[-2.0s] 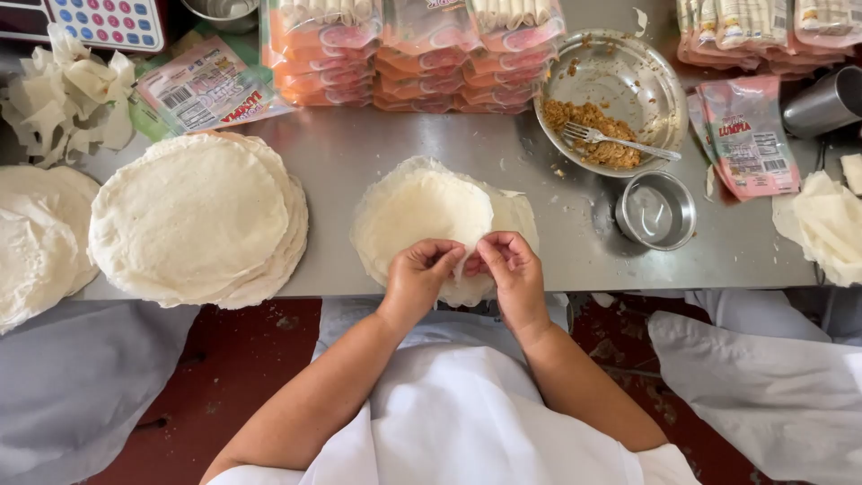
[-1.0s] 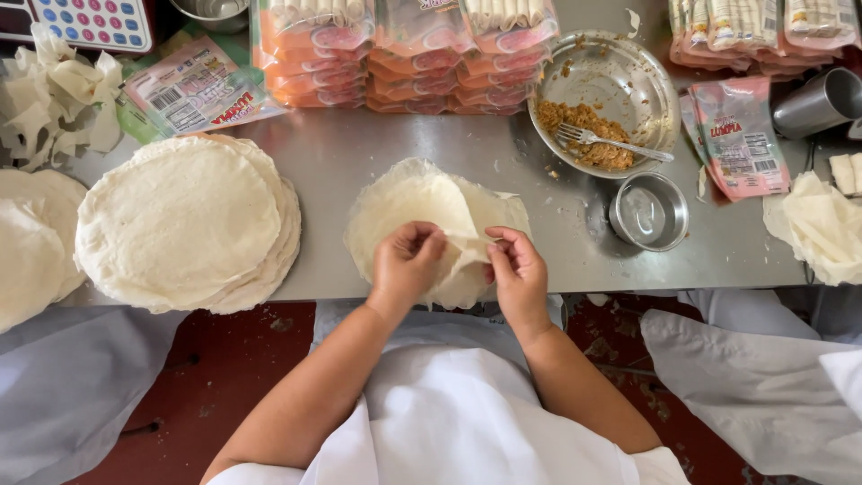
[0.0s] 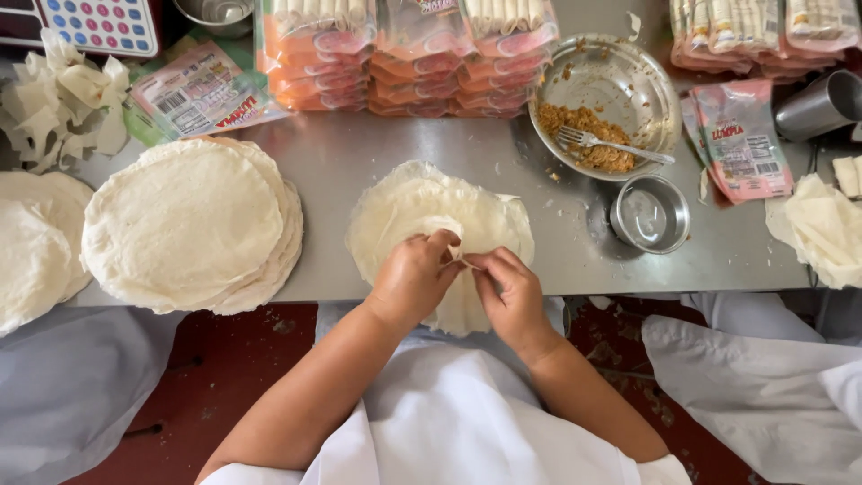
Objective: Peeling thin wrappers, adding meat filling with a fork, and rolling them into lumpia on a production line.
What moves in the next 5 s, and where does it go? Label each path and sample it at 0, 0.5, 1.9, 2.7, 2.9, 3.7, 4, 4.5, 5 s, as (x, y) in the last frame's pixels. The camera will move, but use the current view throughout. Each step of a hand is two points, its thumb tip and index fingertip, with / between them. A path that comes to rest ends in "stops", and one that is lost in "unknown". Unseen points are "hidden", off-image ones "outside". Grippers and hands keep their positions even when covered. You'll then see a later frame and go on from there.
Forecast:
thin pale lumpia wrapper: (455, 276) (462, 245) (444, 225) (417, 234) (415, 242) (457, 241) (465, 230) (452, 264) (454, 262)
left hand: (457, 269)/(455, 245) (418, 214)/(422, 223) (460, 248)/(455, 238) (367, 245)/(367, 229) (353, 246)/(355, 227) (473, 286)/(461, 252) (478, 253)/(471, 251) (424, 248)/(434, 244) (459, 281)/(482, 264)
right hand: (474, 267)/(458, 259) (519, 237)/(516, 241) (461, 296)/(460, 252) (485, 265)/(495, 234) (483, 269)/(483, 245) (499, 247)/(496, 235) (479, 255)/(481, 249) (492, 258)/(491, 243) (471, 278)/(489, 241)

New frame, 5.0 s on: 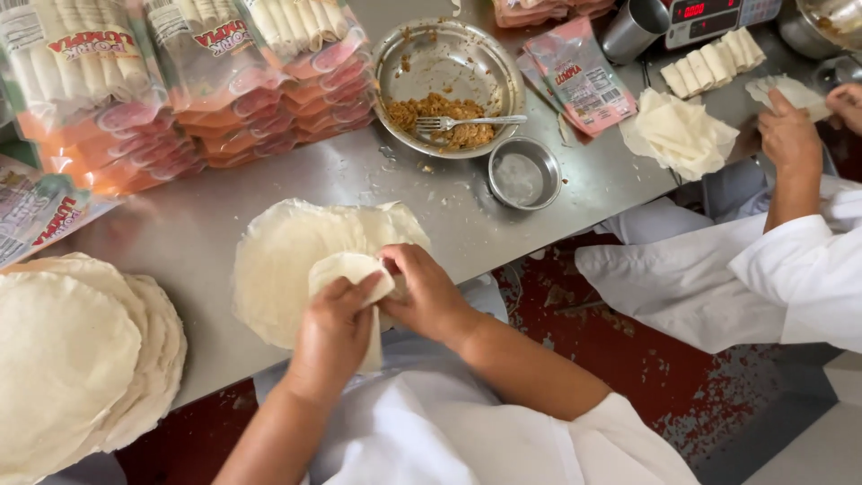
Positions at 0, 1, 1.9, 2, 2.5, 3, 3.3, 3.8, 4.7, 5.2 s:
thin round lumpia wrapper: hidden hidden (366, 286) (369, 285) (371, 265) (370, 265) (371, 270) (373, 268) (367, 292) (372, 304)
thin pale lumpia wrapper: (353, 290) (300, 296) hidden hidden hidden hidden hidden hidden hidden hidden
left hand: (365, 307)/(380, 281) (242, 274)/(246, 266) (345, 266)/(343, 256) (355, 281)/(355, 272) (376, 295)/(372, 293) (371, 297)/(368, 297) (358, 292)/(355, 293) (366, 292)/(367, 296) (333, 286)/(336, 283) (349, 293)/(361, 277)
right hand: (377, 298)/(379, 257) (433, 224)/(436, 217) (407, 262)/(384, 255) (410, 265)/(391, 255) (388, 289)/(392, 267) (381, 295)/(390, 278) (383, 294)/(390, 278) (382, 295)/(384, 278) (402, 269)/(396, 262) (395, 301)/(388, 259)

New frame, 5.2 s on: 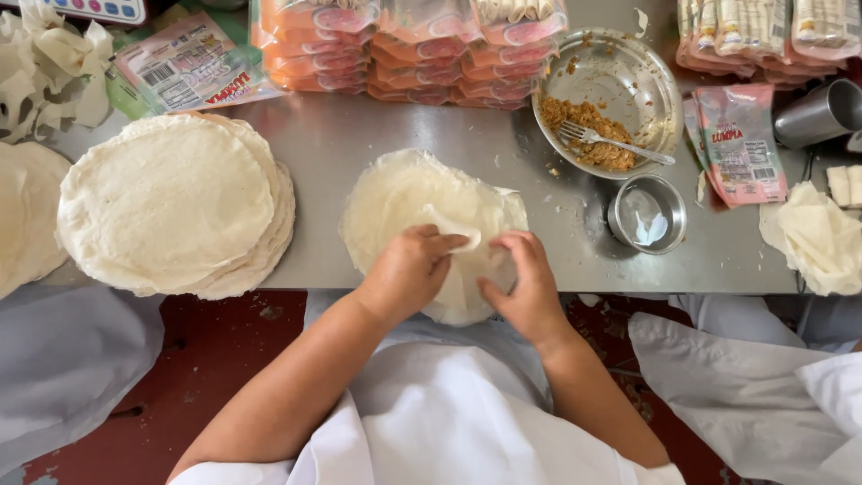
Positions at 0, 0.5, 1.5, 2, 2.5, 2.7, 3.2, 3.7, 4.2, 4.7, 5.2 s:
small stack of thin wrappers: (431, 218) (431, 218) (431, 218) (443, 239) (401, 194) (224, 137) (180, 189) stops
thin round lumpia wrapper: (461, 276) (465, 281) (580, 253) (580, 288) (586, 294) (577, 290) (502, 241) (442, 233) (461, 223) (458, 240) (458, 240)
left hand: (446, 257)/(462, 247) (452, 253)/(458, 242) (461, 215)/(457, 198) (461, 237)/(460, 200) (394, 188)/(392, 149) (164, 120)/(134, 85) (138, 150)/outside (438, 309)/(459, 282) (445, 190)/(419, 215) (428, 291)/(425, 279) (454, 266)/(443, 228)
right hand: (480, 282)/(492, 241) (493, 259)/(477, 245) (635, 246)/(630, 233) (629, 271)/(627, 254) (624, 269)/(621, 257) (608, 264)/(602, 250) (561, 222)/(560, 194) (504, 277)/(509, 247) (515, 222)/(510, 204) (532, 271)/(516, 255) (586, 207)/(602, 189)

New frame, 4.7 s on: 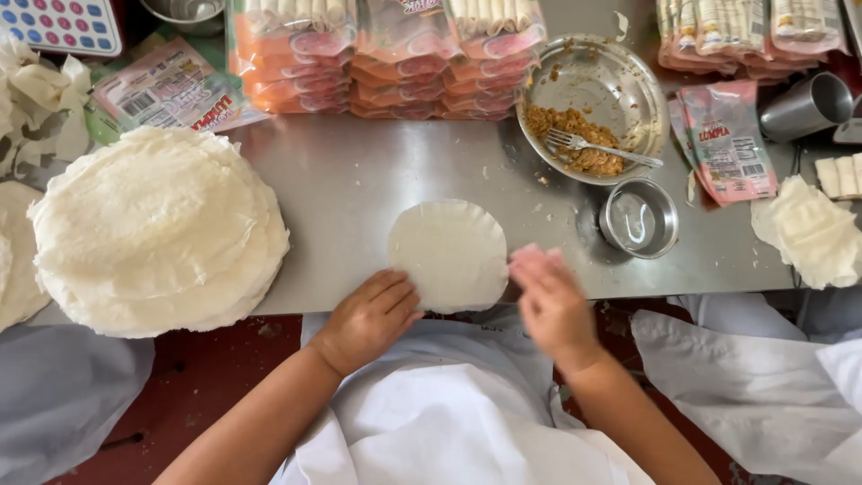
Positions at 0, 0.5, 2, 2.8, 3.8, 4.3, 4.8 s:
metal fork: (597, 147) (597, 147) (592, 146) (601, 155) (613, 153) (586, 168) (499, 262)
left hand: (422, 309)/(418, 297) (447, 281)/(434, 243) (423, 298)/(427, 292) (426, 293)/(428, 291) (427, 298)/(426, 293) stops
right hand: (526, 283)/(508, 268) (577, 215)/(591, 196) (622, 162)/(618, 152) (628, 171)/(615, 160) (623, 174)/(615, 158) (616, 190)/(603, 174) (535, 280)/(515, 268)

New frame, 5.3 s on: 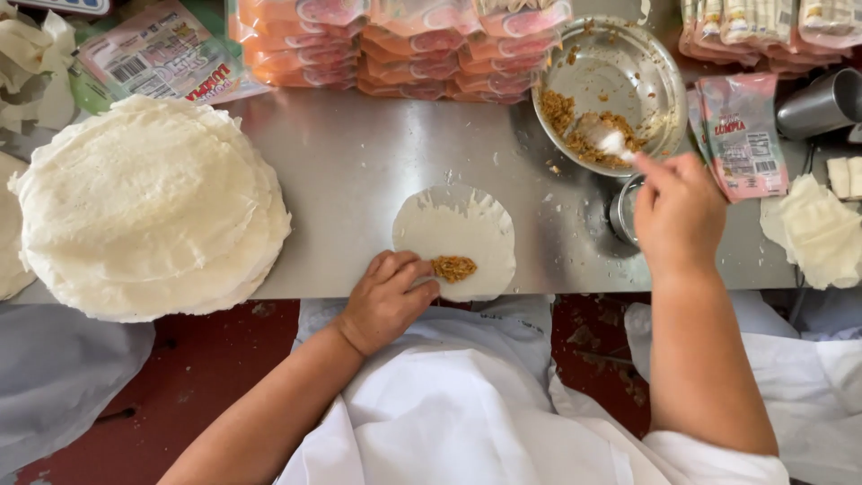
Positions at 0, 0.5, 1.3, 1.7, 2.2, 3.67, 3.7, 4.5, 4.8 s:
thin round lumpia wrapper: (454, 242) (461, 220) (452, 231) (449, 222) (453, 224) (451, 241) (450, 240) (453, 223) (413, 173)
left hand: (434, 281)/(431, 289) (456, 233)/(454, 213) (424, 256)/(420, 253) (436, 250)/(438, 242) (451, 255)/(458, 244) (434, 240)/(433, 233) (433, 238)/(433, 231) (444, 226)/(446, 207) (421, 174)/(405, 141)
right hand: (653, 181)/(635, 157) (472, 244)/(473, 215) (484, 263)/(481, 249) (461, 264)/(456, 259) (473, 261)/(465, 253) (467, 247)/(461, 231) (468, 245)/(462, 231) (453, 237)/(459, 205) (441, 225)/(450, 190)

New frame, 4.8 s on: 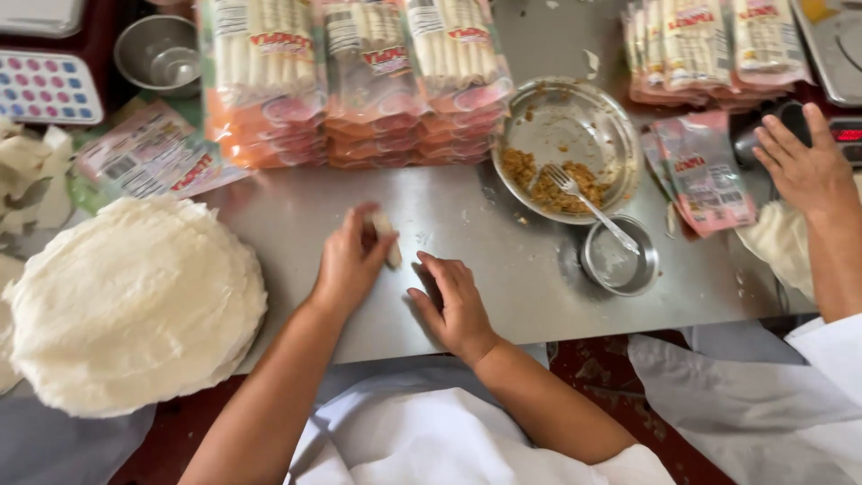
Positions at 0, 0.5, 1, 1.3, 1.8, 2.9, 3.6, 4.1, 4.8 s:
metal fork: (590, 206) (590, 206) (590, 206) (590, 206) (590, 206) (590, 206) (581, 198) (575, 197) (528, 262)
thin round lumpia wrapper: (385, 238) (362, 203) stops
thin squarish lumpia wrapper: hidden hidden (182, 284) (239, 307) (467, 264) (432, 305) (439, 298) stops
left hand: (393, 238)/(376, 209) (375, 247)/(362, 226) (173, 306)/(180, 307) (194, 289)/(203, 273) (430, 268)/(427, 268) (442, 320)/(418, 253) (415, 352)/(425, 334) (417, 342)/(420, 339) (416, 343)/(415, 339)
right hand: (411, 290)/(418, 255) (410, 292)/(408, 273) (411, 298)/(409, 284) (398, 310)/(401, 268) (494, 258)/(482, 251) (423, 294)/(421, 249) (595, 213)/(604, 216) (600, 234)/(585, 203) (558, 287)/(545, 272)

